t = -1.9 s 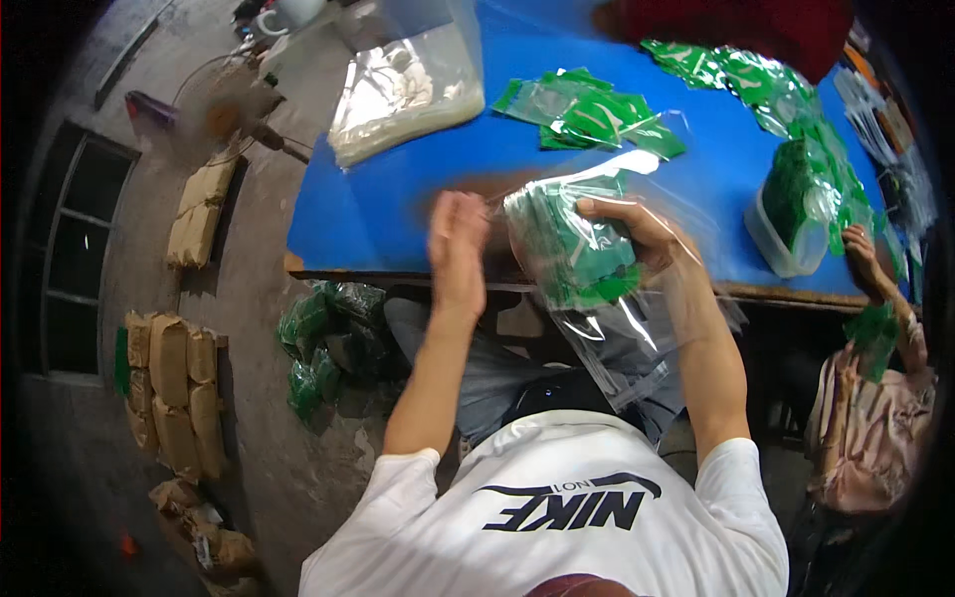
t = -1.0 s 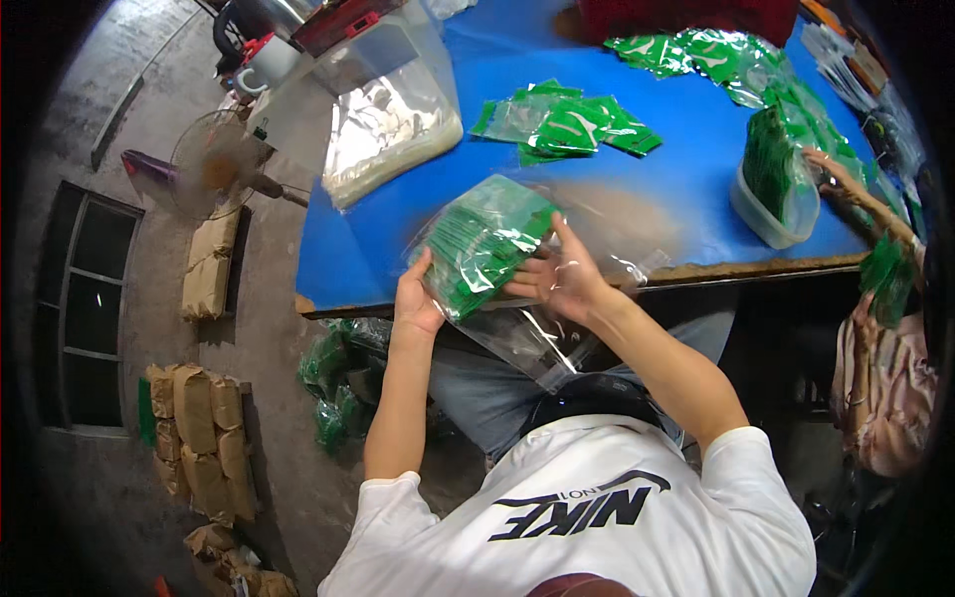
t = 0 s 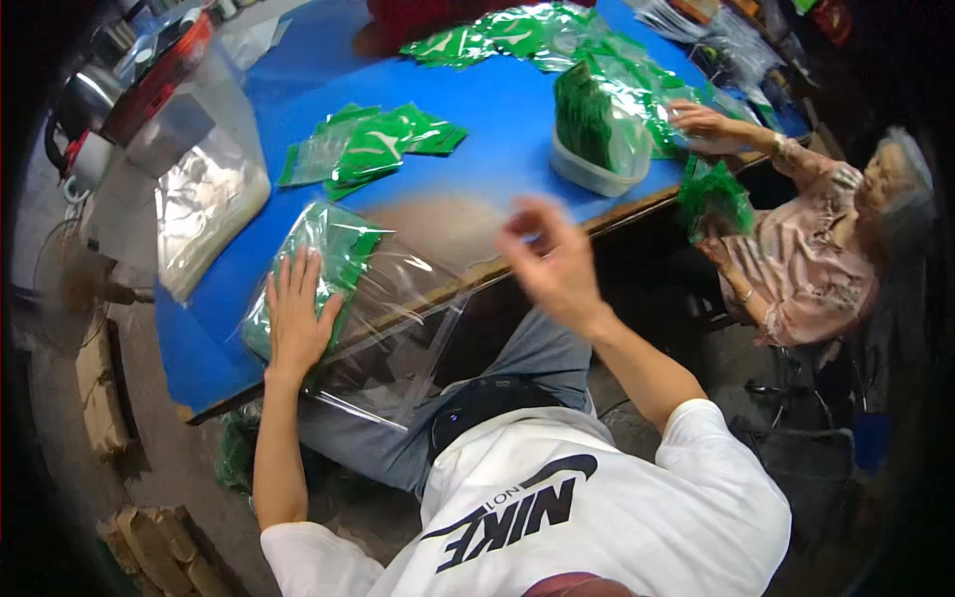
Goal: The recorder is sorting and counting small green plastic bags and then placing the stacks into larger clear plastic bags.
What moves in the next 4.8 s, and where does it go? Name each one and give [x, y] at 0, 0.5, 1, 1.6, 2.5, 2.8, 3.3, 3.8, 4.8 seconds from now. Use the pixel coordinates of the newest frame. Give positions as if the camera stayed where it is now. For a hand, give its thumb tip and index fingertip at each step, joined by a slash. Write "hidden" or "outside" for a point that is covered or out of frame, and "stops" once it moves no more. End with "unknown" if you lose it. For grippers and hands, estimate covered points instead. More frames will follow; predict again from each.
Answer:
large clear plastic bag: [358, 310] [360, 304] [295, 324] [295, 324] [295, 324] [295, 324] [295, 324] [285, 307] [334, 291]
stack of small green bags: [316, 281] [320, 278] [258, 301] [258, 301] [258, 301] [258, 301] [258, 301] [261, 280] [274, 310]
stack of small green bags: [585, 116] [614, 115] [495, 128] [401, 225] [383, 226] [384, 220] [415, 196] [370, 318] [310, 271]
left hand: [335, 291]/[317, 252] [341, 300]/[315, 258] [366, 270]/[286, 193] [419, 264]/[367, 191] [365, 239]/[374, 215] [366, 260]/[353, 232] [346, 305]/[310, 276] [296, 305]/[290, 295] [377, 224]/[366, 219]
right hand: [502, 247]/[523, 217] [583, 104]/[615, 78] [539, 113]/[511, 93] [421, 265]/[414, 179] [404, 266]/[448, 180] [417, 266]/[464, 156] [443, 227]/[489, 132] [383, 315]/[377, 283] [356, 255]/[356, 255]

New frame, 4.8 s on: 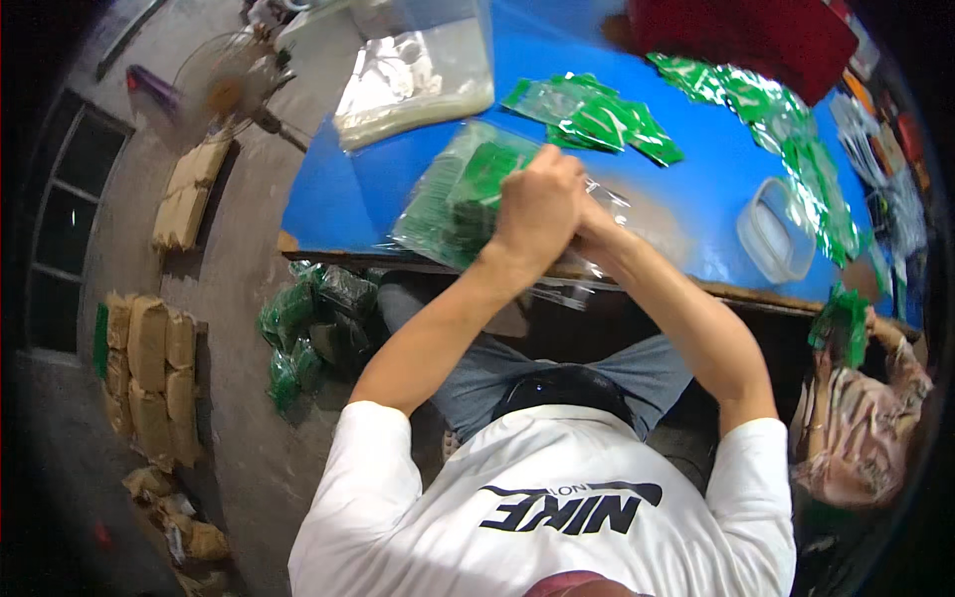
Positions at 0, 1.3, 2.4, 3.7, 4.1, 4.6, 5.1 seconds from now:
large clear plastic bag: [504, 216] [536, 241] [398, 229] stops
stack of small green bags: [445, 201] [485, 223] [378, 191] stops
stack of small green bags: [486, 188] [502, 202] [388, 184] stops
bunch of loose small green bags: [591, 116] [591, 116] [589, 152] [576, 323] [568, 314] [513, 282] [517, 273]
left hand: [581, 181]/[573, 172] [488, 218]/[482, 157] [571, 323]/[581, 302] [554, 339]/[572, 316] [548, 345]/[558, 319] [530, 307]/[513, 276] [495, 289]/[511, 281]
right hand: [535, 198]/[529, 198] [579, 260]/[578, 241] [619, 168]/[653, 171] [621, 313]/[597, 282] [613, 303]/[569, 270] [565, 151]/[568, 120] [586, 269]/[573, 244]

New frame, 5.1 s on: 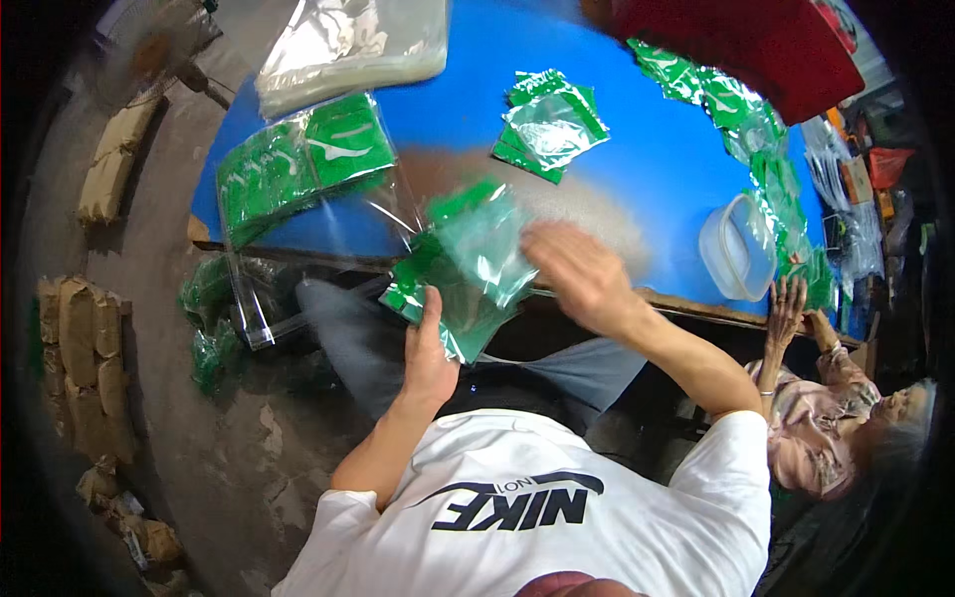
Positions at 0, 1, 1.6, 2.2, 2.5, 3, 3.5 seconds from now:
bunch of loose small green bags: [460, 276] [476, 276] [475, 270] [461, 282] [444, 310] [383, 303] [470, 232]
left hand: [434, 294]/[450, 280] [477, 314]/[460, 281] [487, 308]/[469, 273] [462, 310]/[452, 280] [444, 349]/[438, 311] [386, 350]/[377, 305] [453, 276]/[448, 245]
right hand: [541, 277]/[529, 249] [552, 147]/[565, 125] [548, 146]/[573, 111] [538, 161]/[556, 128] [557, 156]/[556, 149] [514, 285]/[505, 238] [609, 166]/[605, 170]

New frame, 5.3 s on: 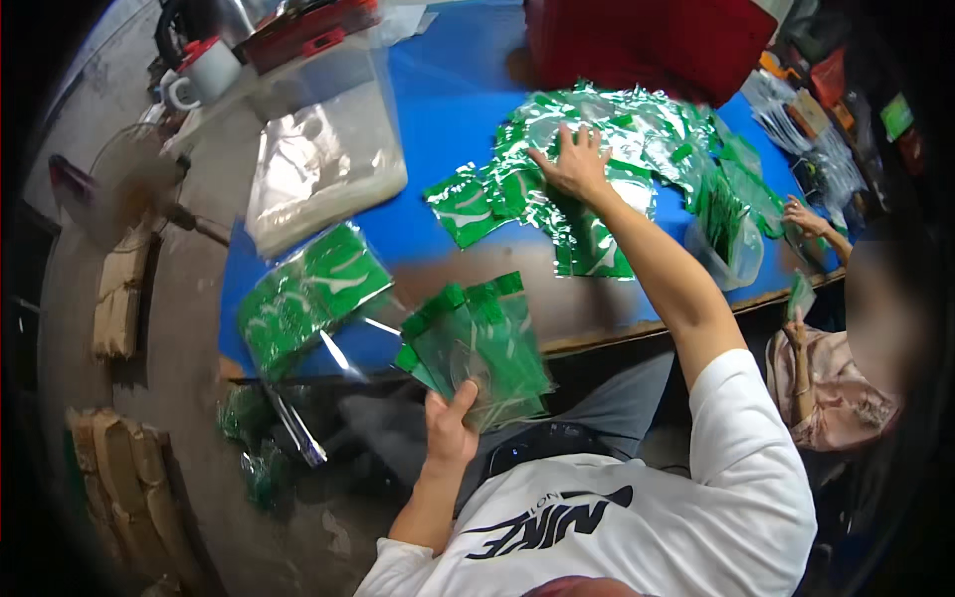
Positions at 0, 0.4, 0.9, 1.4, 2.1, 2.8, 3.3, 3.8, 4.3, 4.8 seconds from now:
bunch of loose small green bags: [475, 349] [453, 392] [485, 371] [487, 403] [474, 380] [474, 387] [450, 412] [437, 408] [505, 395] [471, 370]
left hand: [471, 383]/[460, 357] [451, 440]/[449, 410] [488, 400]/[482, 375] [484, 443]/[485, 412] [481, 419]/[474, 390] [473, 436]/[474, 399] [443, 464]/[457, 420] [434, 453]/[436, 412] [492, 433]/[487, 404] [472, 413]/[474, 383]
right hand: [519, 161]/[551, 129] [486, 364]/[471, 309] [565, 305]/[583, 246] [582, 316]/[571, 290] [507, 293]/[512, 270] [524, 363]/[522, 355] [532, 359]/[523, 333] [525, 360]/[506, 335] [567, 357]/[545, 346] [537, 366]/[515, 337]

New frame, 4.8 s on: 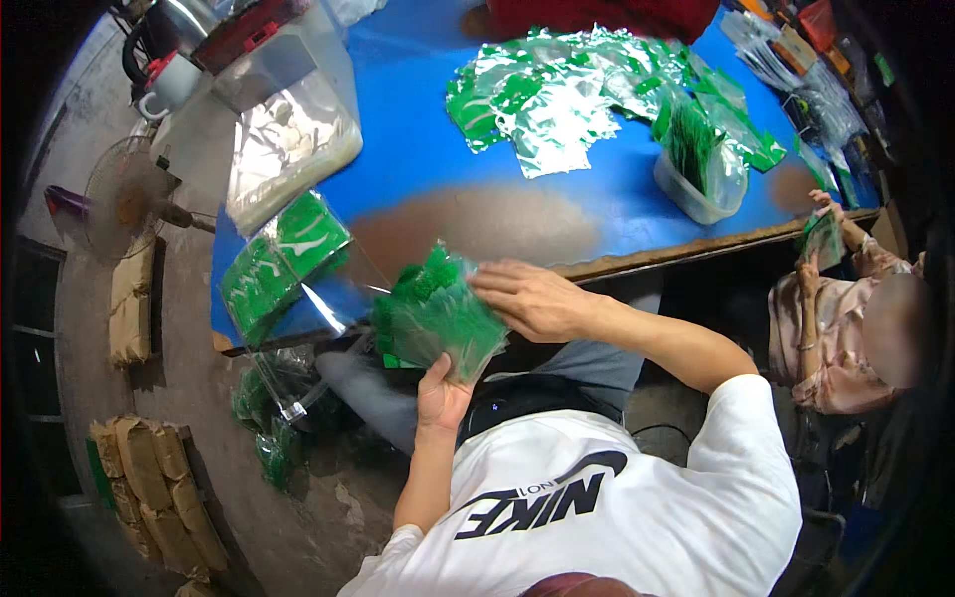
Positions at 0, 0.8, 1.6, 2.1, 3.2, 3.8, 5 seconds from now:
right hand: [501, 308]/[478, 279] [513, 262]/[498, 231] [506, 152]/[521, 139] [505, 252]/[517, 197] [537, 252]/[530, 242] [556, 219]/[572, 177] [512, 269]/[503, 235]

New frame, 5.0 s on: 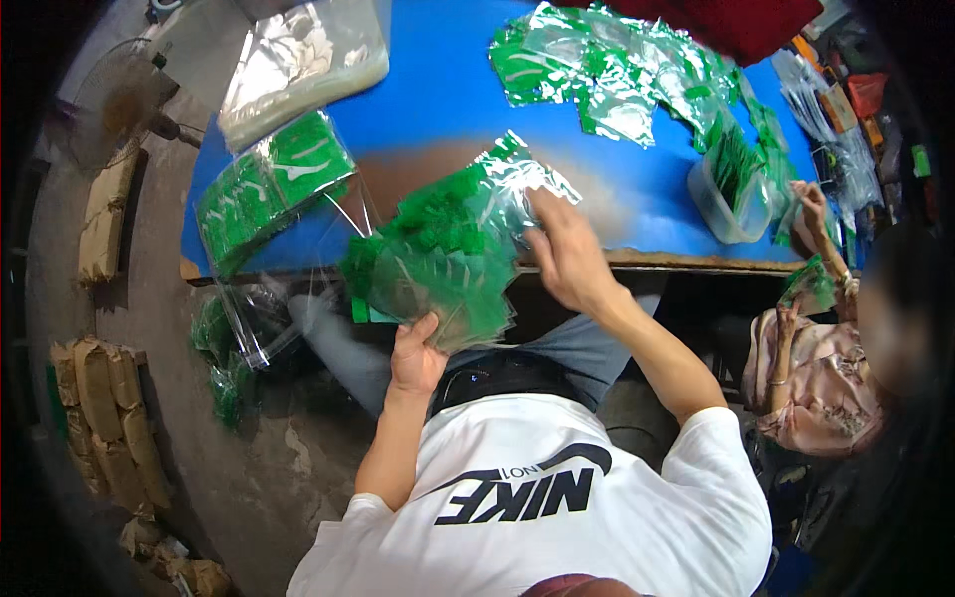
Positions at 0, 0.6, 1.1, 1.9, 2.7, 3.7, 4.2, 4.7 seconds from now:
bunch of loose small green bags: [433, 269] [408, 239] [451, 177] [432, 162] [458, 153] [503, 208] [479, 290] [438, 296]
left hand: [431, 318]/[434, 285] [441, 294]/[424, 257] [457, 219]/[444, 176] [450, 208]/[395, 119] [452, 218]/[439, 157] [505, 244]/[480, 166] [392, 260]/[388, 212] [301, 266]/[301, 232]
right hand: [528, 236]/[526, 197] [455, 256]/[495, 136] [464, 212]/[491, 128] [450, 214]/[468, 125] [489, 178]/[499, 126] [511, 252]/[499, 153] [465, 314]/[456, 249] [447, 267]/[433, 260]

